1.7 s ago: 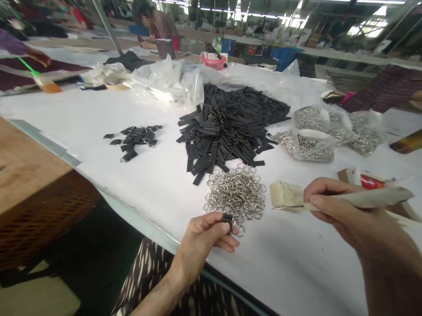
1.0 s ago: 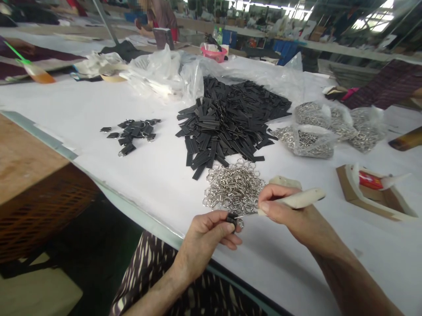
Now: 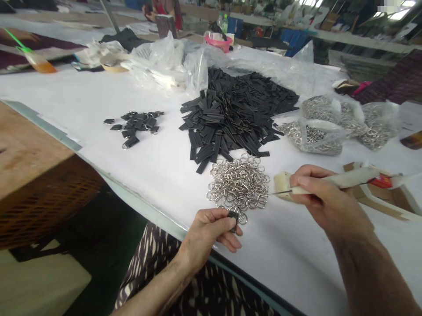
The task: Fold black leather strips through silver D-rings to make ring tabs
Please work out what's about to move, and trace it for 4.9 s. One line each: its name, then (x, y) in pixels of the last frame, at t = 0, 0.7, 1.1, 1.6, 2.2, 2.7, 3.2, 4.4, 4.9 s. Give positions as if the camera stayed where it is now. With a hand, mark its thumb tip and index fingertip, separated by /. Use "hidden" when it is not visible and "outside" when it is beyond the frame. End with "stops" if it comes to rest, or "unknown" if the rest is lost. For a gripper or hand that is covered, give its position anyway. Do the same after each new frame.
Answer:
white-handled awl: (326, 183) (314, 188) (315, 189) (309, 191) (299, 188) (297, 193) (290, 198) (245, 222) (258, 214)
folded black leather tab with D-ring: (233, 220) (227, 220) (223, 217) (156, 155) hidden hidden hidden hidden hidden
small bunch of black leather strips: hidden hidden hidden hidden (197, 143) (194, 161) (189, 178) stops
black leather strip: hidden hidden hidden hidden hidden hidden hidden (202, 202) (215, 212)
left hand: (238, 219)/(241, 231) (233, 218)/(236, 230) (228, 214)/(232, 221) (158, 154)/(153, 151) (212, 159)/(211, 146) (204, 167)/(207, 159) (179, 173)/(186, 170) (206, 200)/(206, 198) (217, 208)/(216, 207)
right hand: (295, 179)/(302, 193) (285, 183)/(292, 195) (285, 183)/(290, 195) (276, 183)/(273, 184) (273, 182)/(271, 179) (268, 186)/(267, 182) (262, 192)/(259, 186) (252, 221)/(243, 226) (243, 211)/(246, 214)

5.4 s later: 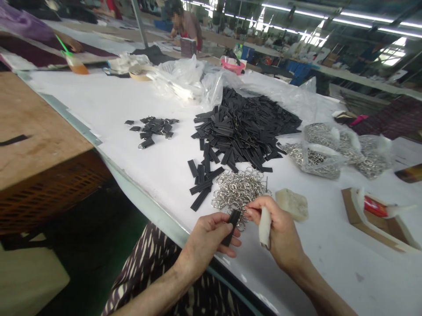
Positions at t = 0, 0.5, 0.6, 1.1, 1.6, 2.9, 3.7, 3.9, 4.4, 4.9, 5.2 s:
white-handled awl: (265, 221) (249, 235) (249, 235) (252, 233) (246, 234) (248, 238) (249, 241) (250, 234) (251, 227) (251, 227) (254, 225)
black leather strip: (231, 227) (231, 227) (231, 228) (231, 228) (228, 229) (221, 220) (222, 218) (223, 217) (227, 217) (228, 219) (231, 220)
silver D-ring: (243, 213) (234, 210) (234, 210) (233, 209) (230, 212) (221, 217) (226, 223) (227, 222) (231, 218) hidden hidden
left hand: (236, 223)/(239, 226) (236, 228)/(236, 210) (236, 230)/(234, 204) (235, 232)/(237, 204) (234, 233)/(233, 216) (226, 221)/(228, 212) (227, 216)/(223, 218) (228, 217)/(227, 218) (234, 221)/(234, 220) (232, 223)/(234, 224) (233, 225)/(236, 223)
right hand: (251, 212)/(249, 213) (243, 228)/(236, 232) (243, 230)/(236, 234) (243, 226)/(238, 228) (241, 227)/(233, 229) (240, 230)/(230, 234) (235, 231)/(233, 230) (235, 227)/(238, 225) (236, 224)/(241, 226) (235, 221)/(237, 218) (238, 221)/(242, 218)

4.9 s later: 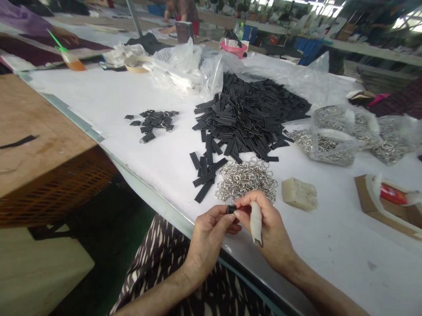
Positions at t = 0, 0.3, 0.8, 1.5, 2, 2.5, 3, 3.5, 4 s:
white-handled awl: (256, 218) (259, 216) (259, 213) (256, 213) (255, 213) (324, 199) (353, 186) (349, 189) (353, 182)
silver D-ring: hidden hidden hidden hidden hidden (229, 221) (232, 220) (230, 220) (237, 212)
left hand: (235, 214)/(238, 214) (237, 215)/(240, 214) (240, 217)/(247, 212) (238, 215)/(242, 217) (239, 216)/(241, 217) (235, 212)/(237, 217) (236, 210)/(237, 217) (236, 209)/(237, 217) (243, 208)/(240, 210)
right hand: (239, 212)/(241, 209) (242, 212)/(246, 209) (242, 213)/(247, 209) (240, 212)/(245, 209) (239, 212)/(243, 209) (303, 189)/(289, 186) (331, 174)/(334, 196) (322, 179)/(329, 196) (324, 180)/(328, 188)

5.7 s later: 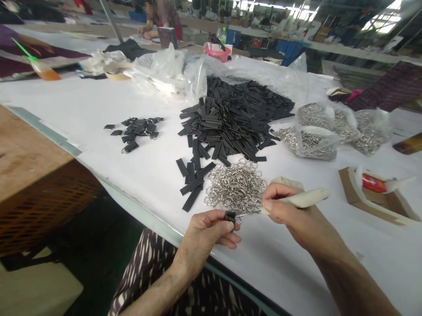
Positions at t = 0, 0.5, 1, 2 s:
white-handled awl: (291, 202) (280, 203) (287, 195) (301, 194)
black leather strip: (230, 219) (234, 223) (235, 229) (224, 227)
left hand: (236, 222)/(240, 225) (240, 228)/(244, 231) (241, 229)/(243, 241) (226, 224)/(231, 237)
right hand: (264, 203)/(270, 213) (258, 205)/(262, 214) (266, 200)/(272, 208) (274, 192)/(282, 203)

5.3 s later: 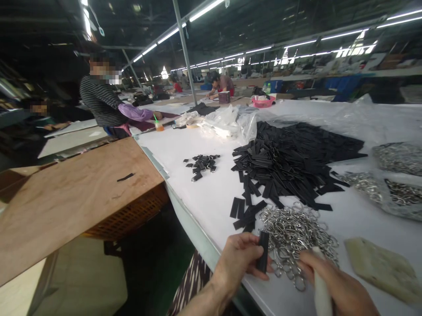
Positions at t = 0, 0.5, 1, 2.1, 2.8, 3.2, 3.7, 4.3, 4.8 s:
white-handled awl: (322, 285) (355, 274) (352, 280) (333, 287) (332, 293) (328, 301) (306, 305) (321, 292) (320, 278)
black leather strip: (262, 252) (291, 273) (298, 287) (290, 272) (288, 270) (283, 263) (276, 258) (278, 254) (284, 258)
silver D-ring: hidden (307, 257) (305, 257) (292, 254) (288, 257) (285, 259) (277, 256) (284, 263) (289, 260)
left hand: (265, 247)/(262, 245) (295, 273)/(298, 272) (304, 287)/(303, 285) (292, 272)/(289, 243) (292, 269)/(288, 243) (288, 262)/(283, 256) (277, 251)/(271, 252) (280, 256)/(279, 254) (292, 268)/(295, 269)
right hand: (306, 267)/(301, 260) (317, 252)/(325, 252) (313, 253)/(318, 250) (305, 263)/(306, 254) (304, 267)/(301, 261) (304, 273)/(298, 271) (296, 284)/(284, 295) (293, 270)/(295, 265) (295, 266)/(303, 265)

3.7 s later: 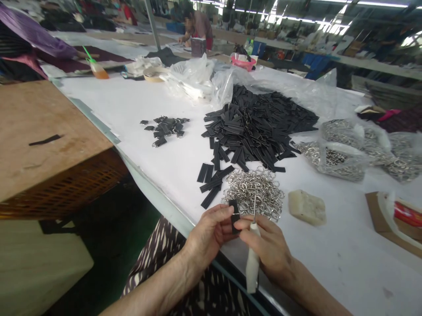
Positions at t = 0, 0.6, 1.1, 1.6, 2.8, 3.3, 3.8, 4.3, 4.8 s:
white-handled awl: (254, 248) (267, 236) (268, 226) (269, 224) (266, 229) (266, 230) (328, 212) (368, 200) (345, 196)
black leather strip: (235, 216) (237, 213) (242, 215) (241, 215) (242, 218) (241, 218) (235, 220) (246, 213) (252, 217)
silver D-ring: (236, 214) (241, 219) (246, 216) (244, 222) hidden hidden (237, 229) (247, 222) (254, 226)
left hand: (236, 211)/(231, 212) (239, 214)/(238, 213) (247, 222)/(249, 223) (244, 221)/(244, 222) (247, 223)/(251, 227) (248, 223)/(250, 228) (243, 219)/(244, 225) (253, 216)/(248, 216) (261, 220)/(257, 221)
right hand: (249, 234)/(238, 244) (248, 223)/(250, 219) (250, 220)/(256, 219) (249, 217)/(255, 214) (249, 220)/(253, 219) (250, 219)/(254, 219) (307, 200)/(299, 197) (336, 193)/(340, 205) (326, 197)/(328, 204)

